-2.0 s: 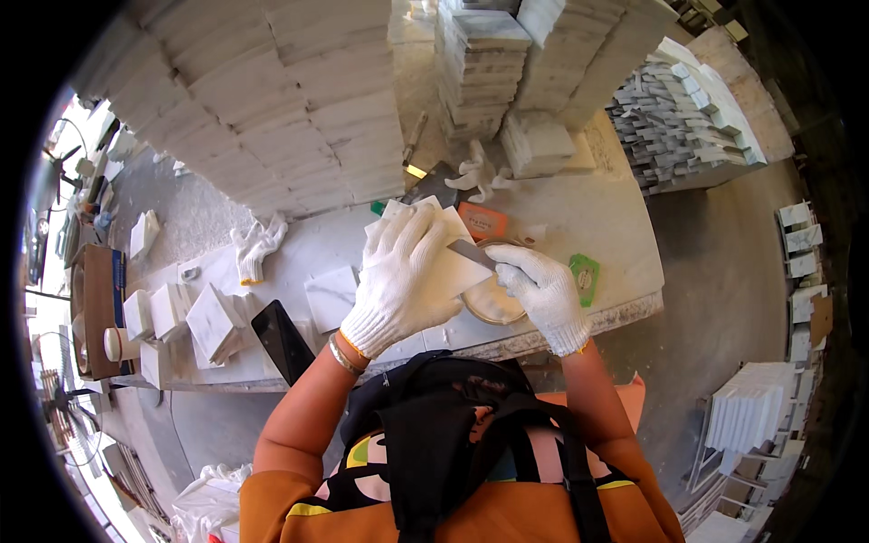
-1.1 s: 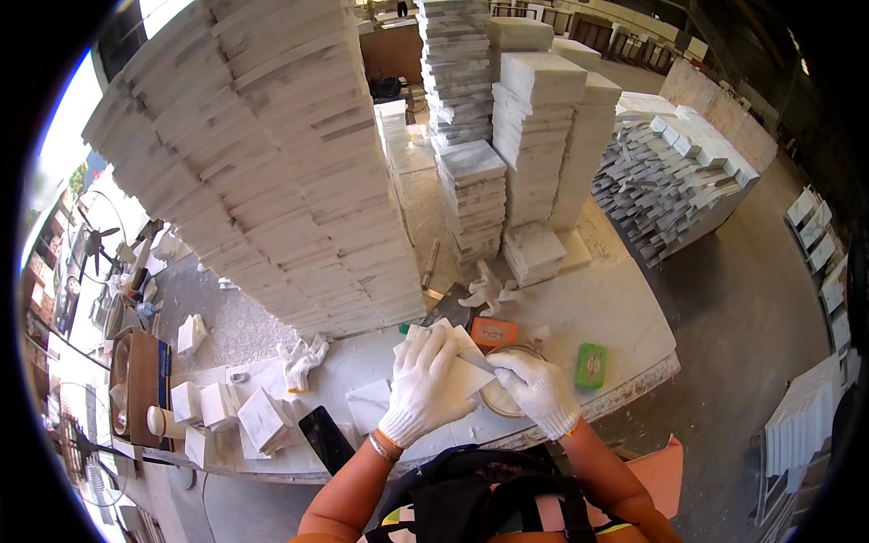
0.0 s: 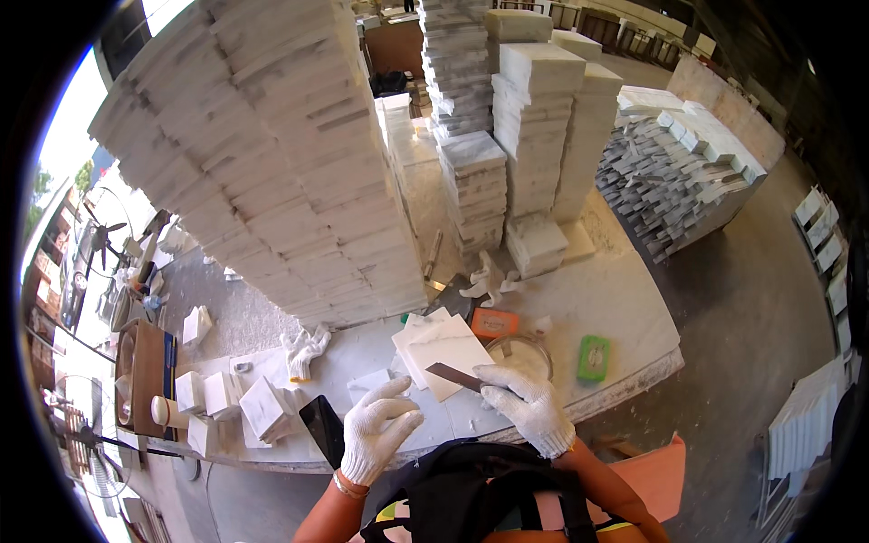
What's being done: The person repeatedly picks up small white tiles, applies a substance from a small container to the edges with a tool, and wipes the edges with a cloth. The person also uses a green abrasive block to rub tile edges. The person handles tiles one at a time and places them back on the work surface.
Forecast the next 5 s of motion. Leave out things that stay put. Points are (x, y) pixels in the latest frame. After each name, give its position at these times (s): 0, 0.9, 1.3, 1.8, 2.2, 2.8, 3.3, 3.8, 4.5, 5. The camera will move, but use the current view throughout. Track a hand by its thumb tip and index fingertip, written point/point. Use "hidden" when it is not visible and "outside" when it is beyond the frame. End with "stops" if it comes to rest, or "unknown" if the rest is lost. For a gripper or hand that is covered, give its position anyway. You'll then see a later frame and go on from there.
white square marble tile: (451, 357) (451, 357) (451, 357) (458, 353) (458, 354) (453, 343) (448, 349) (452, 342) (454, 339) (433, 325)
flat metal scraper blade: (456, 376) (436, 408) (460, 393) (532, 351) (527, 347) (537, 323) (523, 330) (511, 321) (529, 334) (525, 329)
left hand: (420, 420)/(410, 405) (418, 406)/(420, 400) (400, 385)/(403, 382) (478, 383)/(447, 334) (475, 365)/(457, 322) (471, 355)/(446, 319) (475, 359)/(439, 325) (477, 354)/(440, 318) (480, 352)/(439, 295) (472, 348)/(392, 287)
right hand: (487, 396)/(478, 374) (447, 421)/(428, 384) (483, 406)/(479, 389) (542, 361)/(539, 361) (537, 358)/(535, 358) (545, 339)/(542, 335) (533, 340)/(533, 344) (521, 332)/(523, 335) (540, 347)/(540, 353) (538, 340)/(538, 347)

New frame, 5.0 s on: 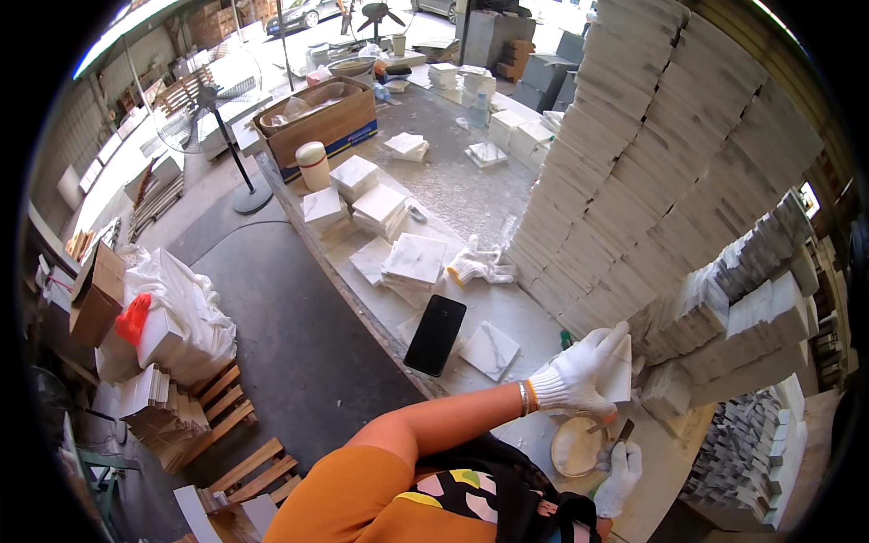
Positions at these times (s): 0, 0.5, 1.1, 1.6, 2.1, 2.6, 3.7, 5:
white square marble tile: (612, 369) (608, 370) (596, 375) (593, 371) (595, 370) (594, 370) (596, 371) (599, 380)
flat metal scraper blade: (625, 432) (622, 433) (628, 423) (609, 375) (604, 380) (600, 378) (604, 388) (620, 391)
left hand: (611, 408)/(623, 321) (605, 409)/(611, 312) (600, 375)/(604, 349) (592, 377)/(598, 354) (601, 375)/(602, 355) (599, 378)/(601, 357) (599, 374)/(598, 355) (602, 382)/(603, 362)
right hand: (623, 446)/(615, 450) (620, 446)/(614, 446) (627, 437)/(623, 433) (625, 393)/(626, 371) (622, 394)/(619, 376) (618, 390)/(615, 371) (619, 406)/(620, 386) (625, 416)/(628, 392)

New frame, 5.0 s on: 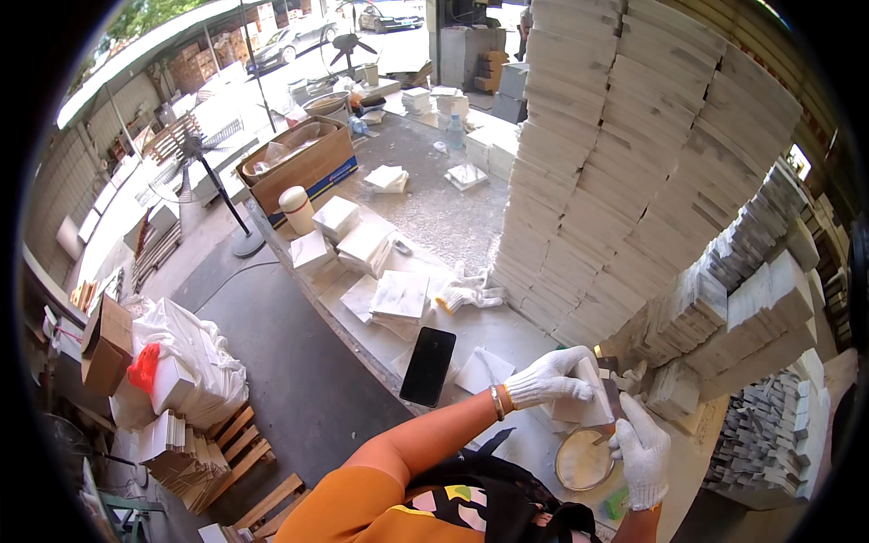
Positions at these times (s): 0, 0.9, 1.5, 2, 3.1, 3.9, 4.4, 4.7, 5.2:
flat metal scraper blade: (614, 400) (613, 396) (613, 396) (613, 395) (613, 394) (598, 393) (604, 387) (610, 393) (604, 384)
left hand: (592, 395)/(594, 373) (588, 403)/(591, 381) (586, 406)/(592, 379) (584, 403)/(588, 377) (578, 404)/(580, 378) stops

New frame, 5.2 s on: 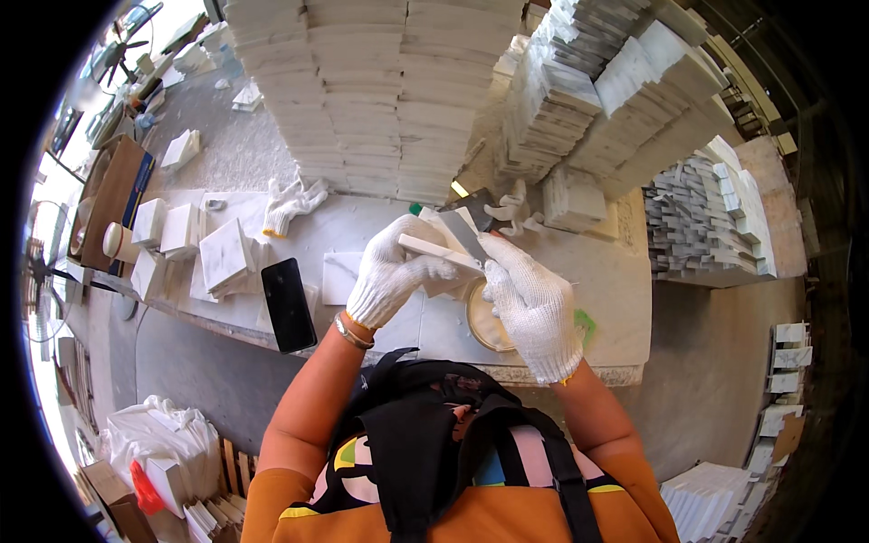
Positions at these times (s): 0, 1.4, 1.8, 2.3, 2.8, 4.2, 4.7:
flat metal scraper blade: (464, 235) (469, 232) (495, 242) (466, 239) (462, 239) (522, 307) (520, 300)
left hand: (449, 271)/(440, 241) (451, 270)/(441, 241) (451, 271)/(441, 244) (450, 269)/(442, 244) (453, 268)/(444, 241) (489, 229)/(456, 224) (475, 212)/(471, 196)
right hand: (500, 271)/(491, 238) (494, 270)/(493, 237) (518, 279)/(519, 249) (501, 281)/(494, 249) (494, 281)/(493, 249) (540, 314)/(536, 311) (536, 316)/(531, 313)

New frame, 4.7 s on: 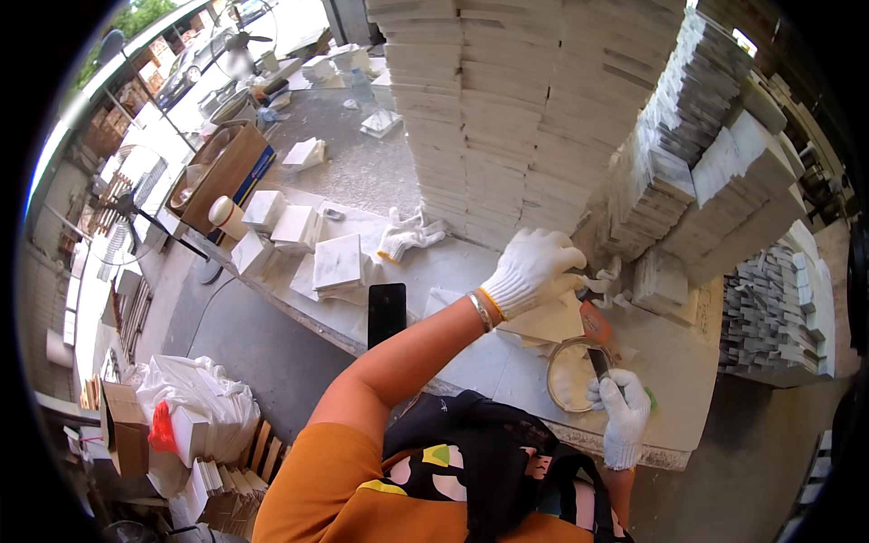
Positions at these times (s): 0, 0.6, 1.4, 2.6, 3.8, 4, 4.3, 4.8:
white square marble tile: (543, 310) (535, 304) (535, 304) (562, 327) (563, 332) (553, 324) (563, 335) (558, 330)
flat metal scraper blade: (599, 364) (538, 367) (585, 385) (590, 394) hidden hidden hidden hidden
green abrasive block: (652, 399) (652, 399) (652, 399) (641, 398) (599, 348) (586, 344) (584, 361) (590, 350)
left hand: (575, 280)/(574, 265) (470, 384)/(470, 369) (480, 343)/(472, 320) (550, 358)/(584, 316) stops
right hand: (608, 382)/(604, 379) (546, 391)/(546, 363) (588, 406)/(588, 388) (629, 399)/(655, 394) (594, 360)/(611, 336) (577, 368)/(607, 336) (591, 376)/(613, 344) (595, 365)/(615, 338)

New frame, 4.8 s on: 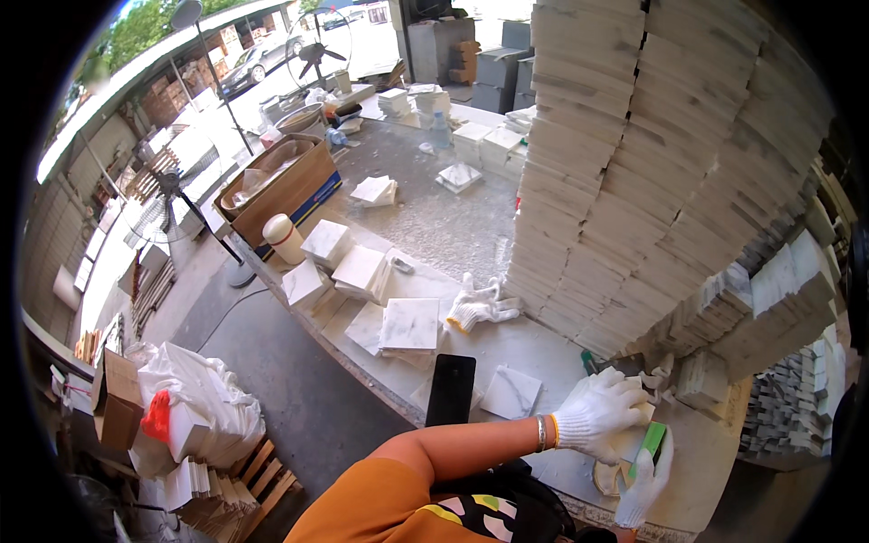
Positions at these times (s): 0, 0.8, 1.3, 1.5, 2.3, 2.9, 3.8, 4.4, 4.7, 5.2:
green abrasive block: (649, 447) (647, 459) (644, 457) (645, 460) (646, 451) (646, 455) (650, 456) (662, 456) (661, 472) (661, 456)
left hand: (614, 451)/(644, 417) (616, 451)/(641, 417) (618, 450)/(642, 416) (616, 451)/(640, 416) (617, 451)/(641, 417) (618, 454)/(642, 419) (610, 451)/(642, 418) (604, 452)/(640, 417) (619, 447)/(636, 406) (586, 461)/(637, 423)
right hand: (644, 457)/(663, 434) (645, 464)/(662, 436) (643, 462)/(659, 438) (643, 464)/(661, 437) (642, 461)/(661, 435) (641, 464)/(660, 437) (630, 467)/(656, 441) (640, 463)/(664, 441) (649, 477)/(663, 456) (649, 461)/(663, 438)

